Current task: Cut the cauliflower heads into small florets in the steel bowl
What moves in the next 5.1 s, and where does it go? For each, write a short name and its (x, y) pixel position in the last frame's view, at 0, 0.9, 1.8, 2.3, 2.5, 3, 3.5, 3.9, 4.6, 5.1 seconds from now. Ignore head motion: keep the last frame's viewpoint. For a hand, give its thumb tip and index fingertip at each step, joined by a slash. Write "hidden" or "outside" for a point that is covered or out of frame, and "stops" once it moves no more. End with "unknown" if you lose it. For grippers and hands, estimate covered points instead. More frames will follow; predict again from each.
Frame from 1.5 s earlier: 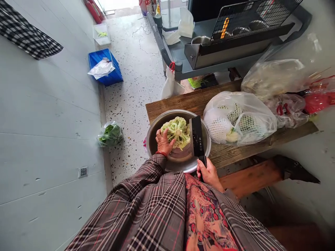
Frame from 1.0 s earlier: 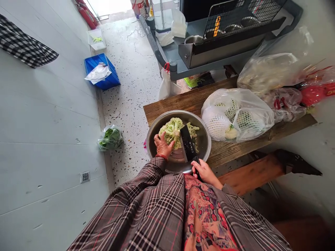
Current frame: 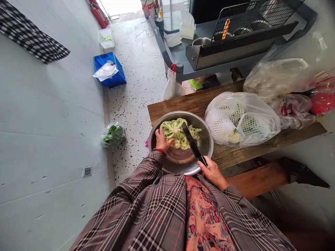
black-handled cleaver: (192, 143) (193, 142) (195, 143) (195, 145) (196, 144) (193, 140) (195, 139) (194, 143) (193, 140) (204, 142)
left hand: (172, 140)/(161, 125) (166, 140)/(165, 126) (173, 136)/(169, 125) (173, 135)/(176, 134) (175, 137)/(175, 131) (175, 137)/(175, 135) (173, 139)/(175, 135) (172, 140)/(176, 135) (177, 142)/(176, 134) (176, 135)/(173, 129)
right hand: (199, 162)/(200, 163) (198, 161)/(200, 165) (200, 162)/(201, 165) (201, 164)/(202, 167) (201, 164)/(201, 166) (199, 159)/(199, 158) (200, 160)/(199, 161) (201, 163)/(201, 162) (202, 158)/(202, 158) (208, 162)/(207, 163)

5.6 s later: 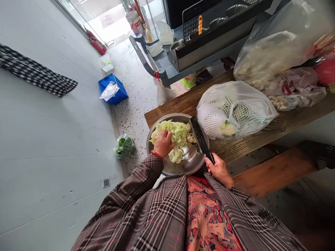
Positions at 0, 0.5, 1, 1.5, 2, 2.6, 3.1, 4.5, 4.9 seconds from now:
black-handled cleaver: (200, 139) (188, 143) (202, 141) (192, 146) (184, 149) (180, 151) (179, 152) (178, 149) (177, 140)
cauliflower head: (169, 135) (168, 135) (170, 137) (173, 143) (169, 143) stops
left hand: (171, 141)/(172, 135) (170, 141)/(173, 136) (165, 142)/(166, 134) (167, 148)/(164, 140) (170, 146)/(164, 142) (168, 146)/(163, 142) (168, 147)/(163, 143) (167, 150)/(164, 143) (165, 148)/(163, 142)
right hand: (206, 159)/(206, 160) (197, 162)/(198, 164) (208, 159)/(208, 164) (201, 165)/(202, 166) (196, 166)/(196, 166) (188, 169)/(190, 168) (186, 173)/(187, 171) (187, 166)/(190, 166) (183, 156)/(185, 154)

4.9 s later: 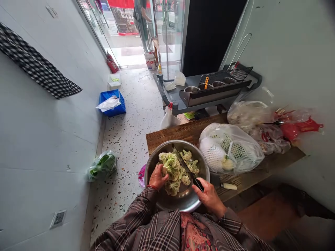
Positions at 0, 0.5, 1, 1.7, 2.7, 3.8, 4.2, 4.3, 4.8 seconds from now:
black-handled cleaver: (186, 167) (184, 119) (178, 103) (184, 104) stops
small wooden-handled cleaver: (219, 184) (219, 184) (219, 184) (219, 184) (219, 183) (183, 177) (182, 177) (182, 177) (185, 177)
cauliflower head: (171, 168) (170, 166) (170, 166) (171, 163) (178, 168) (175, 171) stops
left hand: (167, 174)/(165, 167) (166, 175)/(164, 167) (164, 178)/(163, 167) (170, 171)/(167, 164) (172, 179)/(174, 169) (170, 181)/(174, 171) stops
right hand: (193, 186)/(193, 184) (190, 137)/(190, 133) (180, 111)/(182, 108) (211, 171)/(205, 169) (225, 208)/(223, 201) (188, 190)/(189, 187) (187, 190)/(189, 188) (187, 191)/(190, 189) (191, 190)/(194, 192)

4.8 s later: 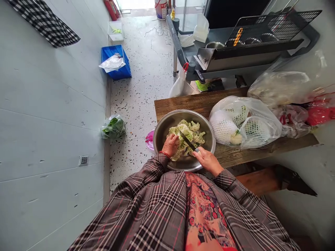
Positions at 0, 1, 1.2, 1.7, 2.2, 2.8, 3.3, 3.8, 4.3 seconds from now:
small wooden-handled cleaver: (189, 143) (186, 141) (187, 140) (187, 142) (183, 140) (195, 136) (197, 137) (204, 134) (191, 142)
cauliflower head: (181, 137) (182, 139) (180, 138) (180, 138) (180, 139) (182, 140) (182, 138) (182, 130) (180, 134)
left hand: (175, 145)/(180, 138) (175, 147)/(180, 141) (174, 146)/(179, 140) (174, 146)/(178, 141) (175, 147)/(179, 141) (177, 145)/(177, 140) (182, 140)/(174, 138) (179, 140)/(179, 131) (177, 144)/(178, 136)
right hand: (195, 153)/(197, 155) (190, 150)/(192, 152) (194, 149)/(195, 152) (191, 153)/(192, 154) (188, 152)/(190, 152) (197, 148)/(198, 146) (202, 150)/(203, 145) (207, 150)/(210, 142) (196, 150)/(194, 147)

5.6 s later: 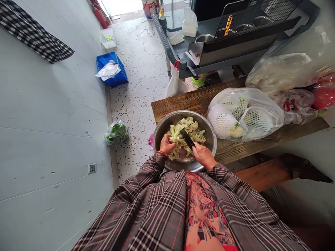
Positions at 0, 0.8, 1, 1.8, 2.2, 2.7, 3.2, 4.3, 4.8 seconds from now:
left hand: (175, 143)/(172, 138) (173, 143)/(171, 138) (174, 142)/(171, 138) (175, 145)/(173, 140) (176, 147)/(176, 141) (174, 146)/(177, 140) (173, 149)/(180, 145) (173, 148)/(178, 141) (176, 145)/(172, 139)
right hand: (194, 148)/(193, 147) (187, 149)/(186, 149) (190, 150)/(189, 150) (193, 149)/(192, 146) (191, 150)/(189, 146) (198, 147)/(197, 145) (194, 150)/(194, 149) (196, 144)/(195, 142) (191, 146)/(191, 145)

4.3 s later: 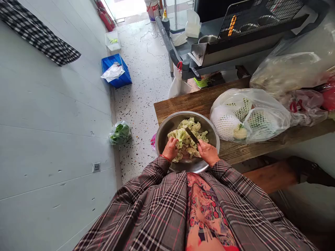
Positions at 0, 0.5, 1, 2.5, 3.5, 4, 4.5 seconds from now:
small wooden-handled cleaver: (193, 137) (186, 143) (185, 142) (181, 141) (198, 138) (190, 145) (188, 145)
left hand: (175, 149)/(180, 142) (178, 145)/(174, 140) (179, 143)/(174, 142) (179, 148)/(174, 145) (177, 142)/(172, 141) (179, 145)/(173, 142) (181, 146)/(176, 144)
right hand: (198, 146)/(197, 143) (193, 148)/(193, 146) (194, 147)/(193, 145) (187, 147)/(186, 147) (201, 144)/(203, 148) (197, 153)/(194, 152) (194, 153)/(191, 150)

